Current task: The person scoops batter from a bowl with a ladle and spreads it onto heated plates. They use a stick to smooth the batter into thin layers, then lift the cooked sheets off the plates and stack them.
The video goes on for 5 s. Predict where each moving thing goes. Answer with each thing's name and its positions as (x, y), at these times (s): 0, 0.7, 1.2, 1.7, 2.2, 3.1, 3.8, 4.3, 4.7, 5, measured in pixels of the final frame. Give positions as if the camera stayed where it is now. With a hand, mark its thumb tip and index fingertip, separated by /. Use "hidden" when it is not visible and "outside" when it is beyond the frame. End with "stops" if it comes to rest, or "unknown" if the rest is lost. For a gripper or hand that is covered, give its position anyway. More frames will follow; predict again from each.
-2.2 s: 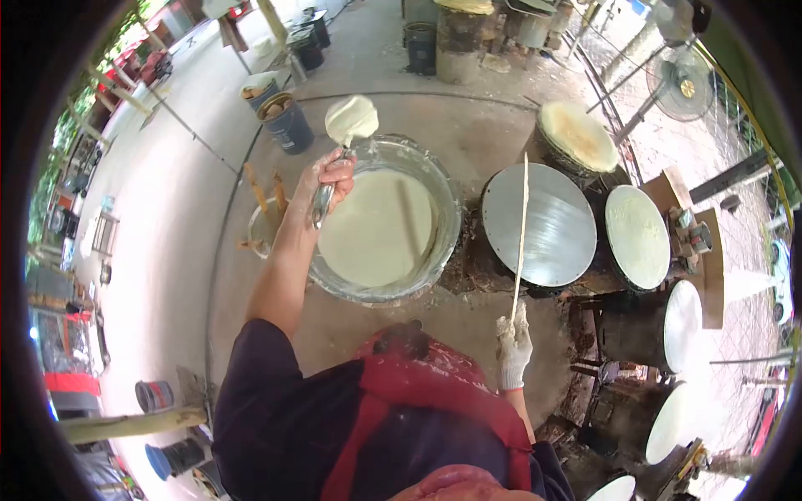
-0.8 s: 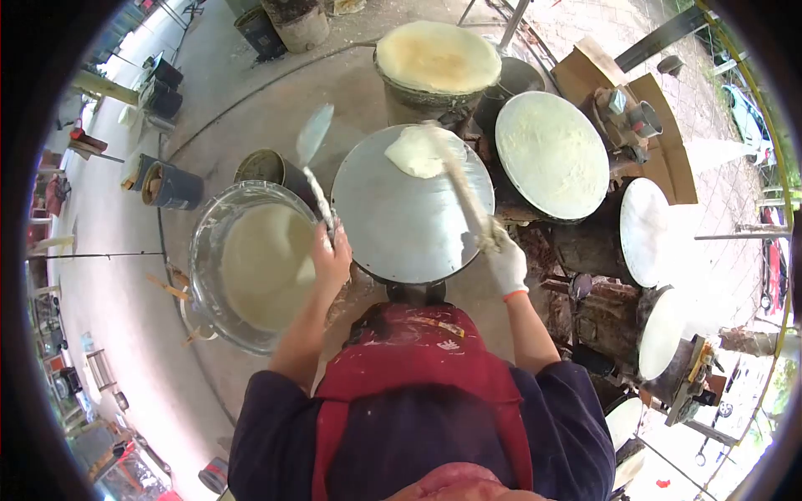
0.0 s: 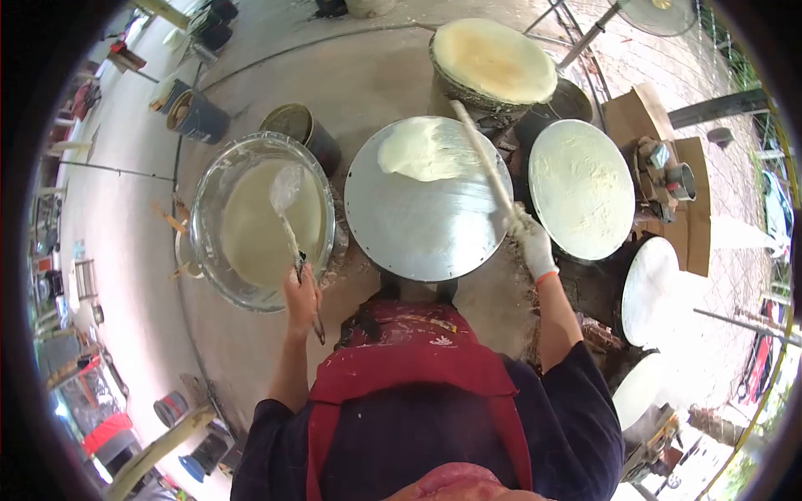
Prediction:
metal ladle: (293, 244) (313, 277) (337, 210) (369, 290) (247, 297) (312, 329) (342, 329) (406, 240) (451, 191) (417, 238)
long flat wooden stick: (493, 178) (444, 202) (459, 160) (476, 258) (392, 261) (466, 253) (476, 171) (526, 232) (507, 257) (489, 268)
left hand: (306, 263)/(311, 275) (328, 291)/(335, 301) (342, 232)/(334, 236) (356, 322)/(350, 325) (260, 320)/(263, 323) (331, 350)/(335, 359) (357, 350)/(360, 357) (414, 261)/(410, 276) (453, 203)/(448, 212) (427, 246)/(424, 254)
right hand: (499, 226)/(497, 215) (495, 214)/(482, 203) (503, 185)/(494, 177) (506, 282)/(496, 261) (384, 280)/(389, 282) (485, 292)/(492, 295) (486, 192)/(496, 178) (529, 268)/(525, 259) (503, 300)/(504, 287) unknown

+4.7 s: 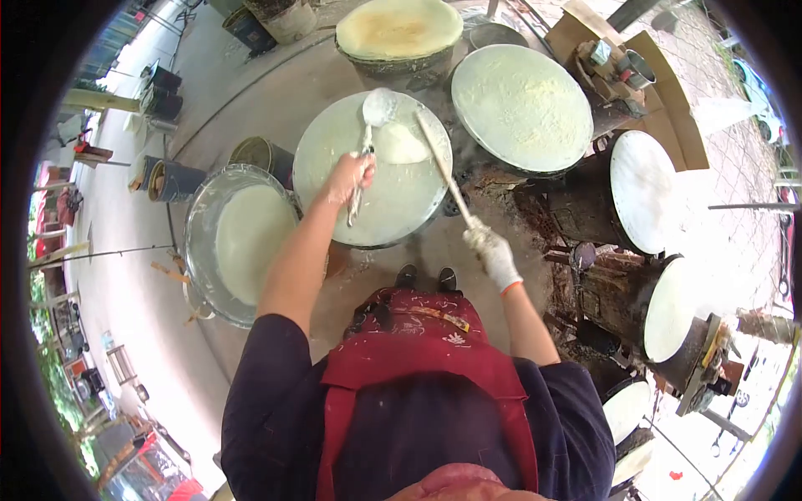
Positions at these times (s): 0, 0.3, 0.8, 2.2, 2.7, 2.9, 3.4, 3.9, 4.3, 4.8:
metal ladle: (366, 145) (347, 198) (374, 148) (660, 138) (648, 133) (642, 140) (636, 163) (628, 171) (617, 160) (625, 204)
long flat wooden stick: (454, 190) (438, 206) (410, 234) (672, 220) (670, 198) (684, 211) (663, 194) (658, 202) (663, 209) (661, 225)
left hand: (372, 156)/(371, 166) (359, 202)/(359, 210) (366, 168)/(383, 182) (656, 154)/(652, 157) (648, 152)/(641, 159) (643, 162)/(638, 169) (639, 186)/(635, 192) (630, 189)/(628, 196) (617, 175)/(611, 177) (617, 225)/(613, 219)

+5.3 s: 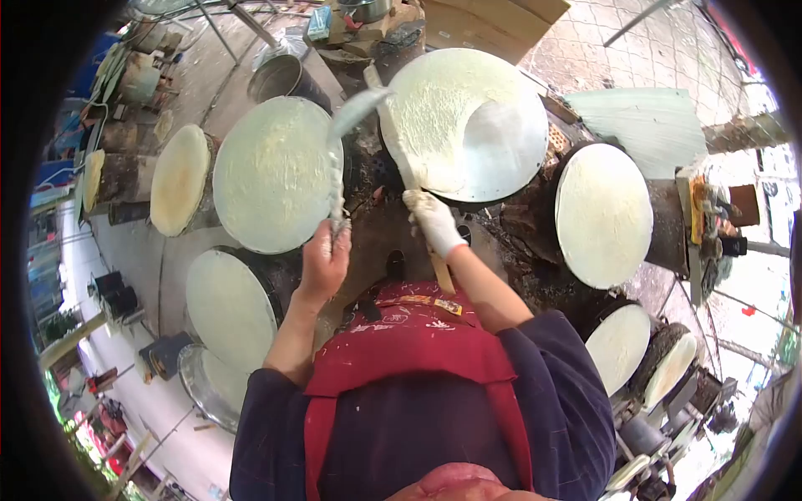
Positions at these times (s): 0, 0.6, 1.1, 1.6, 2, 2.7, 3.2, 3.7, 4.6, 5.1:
metal ladle: (336, 182) (345, 221) (402, 231) (406, 231) (419, 221) (466, 166) (467, 157) (460, 182) (543, 244) (643, 358)
long flat wooden stick: (409, 175) (487, 168) (532, 147) (540, 103) (556, 157) (542, 163) (497, 207) (503, 199) (566, 390) (600, 415)
left hand: (347, 232)/(346, 230) (357, 264)/(361, 264) (415, 275)/(418, 270) (423, 272)/(424, 273) (434, 263)/(435, 263) (473, 193)/(470, 205) (473, 166)/(473, 176) (467, 183)/(470, 192) (515, 235)/(530, 260) (634, 356)/(634, 374)
right hand: (415, 200)/(416, 203) (494, 210)/(499, 219) (543, 187)/(542, 195) (547, 117)/(555, 115) (547, 187)/(550, 172) (551, 201)/(542, 198) (507, 231)/(500, 230) (524, 237)/(513, 227) (539, 404)/(548, 398) (598, 406)/(595, 412)

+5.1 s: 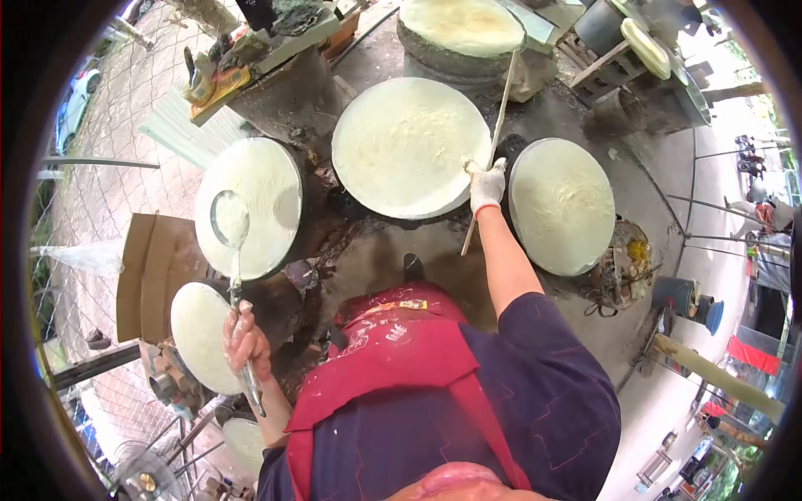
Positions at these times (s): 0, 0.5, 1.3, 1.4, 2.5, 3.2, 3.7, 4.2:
metal ladle: (236, 282) (211, 243) (266, 303) (273, 315) outside (489, 487) outside outside
long flat wooden stick: (493, 150) (470, 72) (411, 6) (419, 21) (409, 460) (467, 468) (493, 491) (426, 459)
thin round cooked sheet: (411, 148) (394, 131) outside (463, 6) hidden hidden hidden hidden
left hand: (225, 315)/(240, 309) (206, 270)/(215, 262) (266, 331)/(274, 309) (274, 344)/(282, 321) outside (489, 487)/(495, 482) outside outside
right hand: (474, 160)/(490, 159) (445, 97)/(449, 90) (447, 1)/outside (453, 17)/(441, 7) (443, 445)/(423, 447) (483, 463)/(468, 458) (506, 475)/(491, 475) (471, 445)/(454, 439)

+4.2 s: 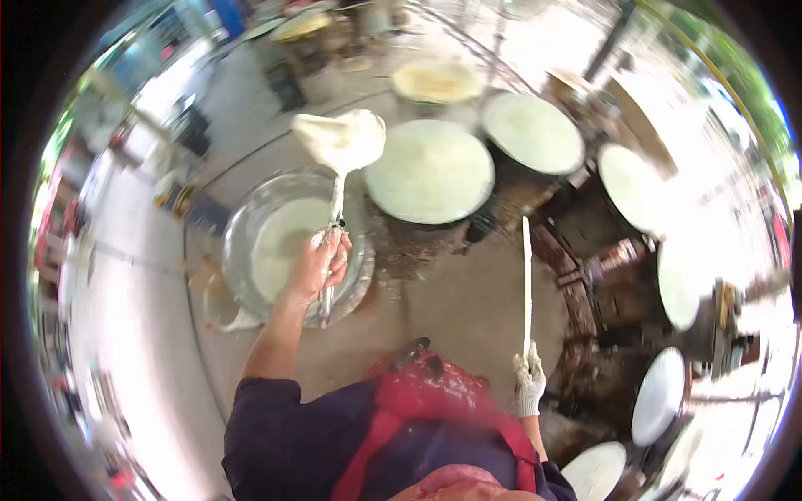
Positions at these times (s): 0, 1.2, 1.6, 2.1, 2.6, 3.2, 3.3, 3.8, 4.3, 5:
metal ladle: (337, 207) (675, 411) (705, 365) (703, 347) (699, 344) (693, 337) (691, 337) (684, 345) (661, 356) (693, 295)
long flat wooden stick: (528, 301) (647, 442) (649, 434) (669, 411) (668, 405) (672, 415) (674, 404) (665, 409) (658, 411) (648, 391)
left hand: (339, 228)/(350, 248) (669, 414)/(666, 409) (696, 368)/(695, 368) (696, 349)/(695, 349) (693, 348)/(691, 348) (688, 343)/(686, 344) (685, 342)/(684, 342) (680, 346)/(679, 341) (658, 348)/(659, 343) (685, 296)/(684, 295)
right hand: (523, 358)/(534, 343) (634, 437)/(634, 443) (643, 424)/(641, 428) (658, 418)/(656, 418) (654, 425)/(653, 422) (660, 435)/(659, 431) (662, 430)/(660, 426) (655, 438)/(655, 433) (650, 439)/(647, 433) (649, 382)/(642, 380)

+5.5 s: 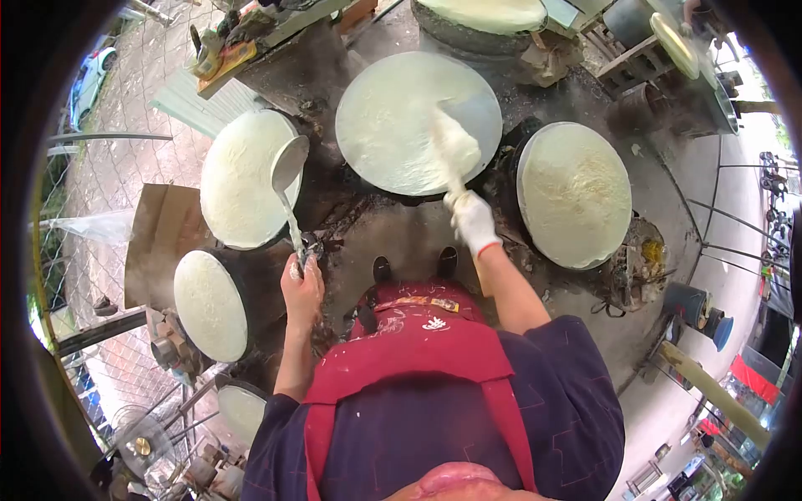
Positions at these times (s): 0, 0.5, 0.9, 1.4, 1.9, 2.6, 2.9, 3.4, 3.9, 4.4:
metal ladle: (294, 229) (330, 212) (335, 220) (381, 160) (422, 113) (348, 104) (380, 114) (428, 122) (395, 77) (348, 43)
long flat wooden stick: (454, 182) (456, 171) (479, 92) (496, 154) (461, 180) (434, 202) (536, 125) (632, 125) outside outside
thin round cooked sheet: (574, 195) (574, 195) (574, 195) (574, 195) (574, 195) (574, 195) (574, 195) (600, 203) (617, 102) outside
left hand: (312, 258)/(313, 265) (348, 247)/(350, 255) (354, 249)/(356, 259) (392, 188)/(390, 200) (426, 125)/(422, 135) (330, 120)/(343, 127) (358, 120)/(377, 133) (401, 130)/(423, 143) (380, 89)/(395, 104) (340, 56)/(355, 68)
right hand: (454, 201)/(455, 210) (482, 199)/(491, 187) (481, 104)/(486, 97) (506, 185)/(497, 184) (466, 210)/(461, 203) (437, 206)/(437, 196) (505, 170)/(553, 157) (632, 184)/(644, 165) (614, 26)/(598, 4) outside

